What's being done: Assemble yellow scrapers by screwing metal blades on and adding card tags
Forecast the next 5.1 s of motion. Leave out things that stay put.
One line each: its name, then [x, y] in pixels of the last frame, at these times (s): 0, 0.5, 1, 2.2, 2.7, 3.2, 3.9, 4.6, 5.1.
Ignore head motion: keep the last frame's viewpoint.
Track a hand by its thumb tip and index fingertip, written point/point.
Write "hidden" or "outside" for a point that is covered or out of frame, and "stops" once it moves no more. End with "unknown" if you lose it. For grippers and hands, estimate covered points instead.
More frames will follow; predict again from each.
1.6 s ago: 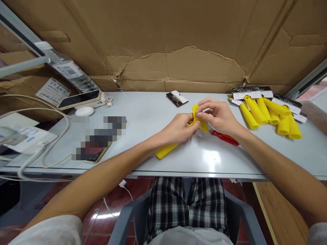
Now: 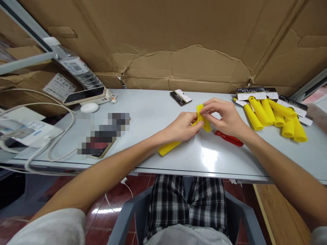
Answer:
yellow scraper with metal blade: [185, 132] [185, 132] [185, 132] [184, 126] [184, 126] [182, 126] [189, 120] [180, 119] [179, 116]
left hand: [202, 123]/[197, 129] [202, 123]/[197, 129] [201, 121]/[197, 129] [198, 113]/[196, 119] [200, 114]/[198, 120] [199, 115]/[197, 117] [193, 119]/[198, 104] [194, 114]/[194, 110] [189, 111]/[187, 108]
right hand: [203, 116]/[200, 115] [202, 115]/[201, 116] [198, 114]/[201, 113] [197, 115]/[201, 120] [197, 116]/[200, 116] [197, 117]/[201, 117] [199, 112]/[205, 113] [210, 96]/[208, 106] [213, 109]/[210, 108]

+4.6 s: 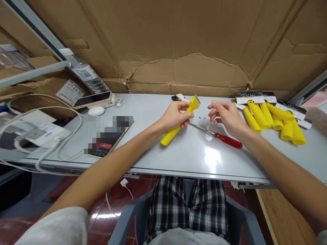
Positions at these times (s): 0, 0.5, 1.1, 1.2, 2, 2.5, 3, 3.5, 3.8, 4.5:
small metal screw: hidden hidden hidden hidden hidden [203, 112] [202, 112] [203, 112] [203, 112] [193, 102]
left hand: [194, 117]/[194, 113] [189, 114]/[187, 111] [189, 115]/[188, 112] [189, 115]/[188, 112] [191, 119]/[190, 119] [195, 120]/[194, 117] [195, 120]/[194, 117] [195, 121]/[195, 118] [195, 121]/[195, 118] [187, 110]/[185, 108]
right hand: [209, 100]/[207, 110] [213, 112]/[210, 112] [212, 116]/[210, 116] [211, 116]/[210, 117] [208, 109]/[205, 108] [203, 113]/[203, 113] [203, 112]/[205, 113] [203, 112]/[205, 112] [204, 112]/[206, 110] [202, 117]/[208, 117]

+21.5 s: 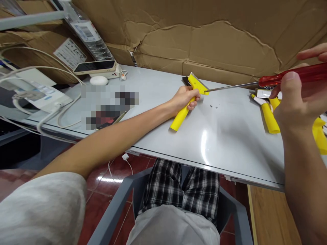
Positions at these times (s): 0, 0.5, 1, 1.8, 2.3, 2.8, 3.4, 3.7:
red-handled screwdriver: [263, 82] [261, 80] [258, 79] [259, 80] [257, 81] [256, 79] [256, 78] [236, 94]
small metal screw: [205, 91] [205, 93] [203, 92] [203, 91] [202, 90] [202, 92] [212, 89] [215, 90]
left hand: [200, 96]/[196, 93] [200, 98]/[197, 94] [199, 96]/[196, 92] [199, 95]/[195, 92] [198, 95]/[195, 92] [199, 96]/[195, 93] [204, 94]/[202, 95] [207, 95]/[205, 96]

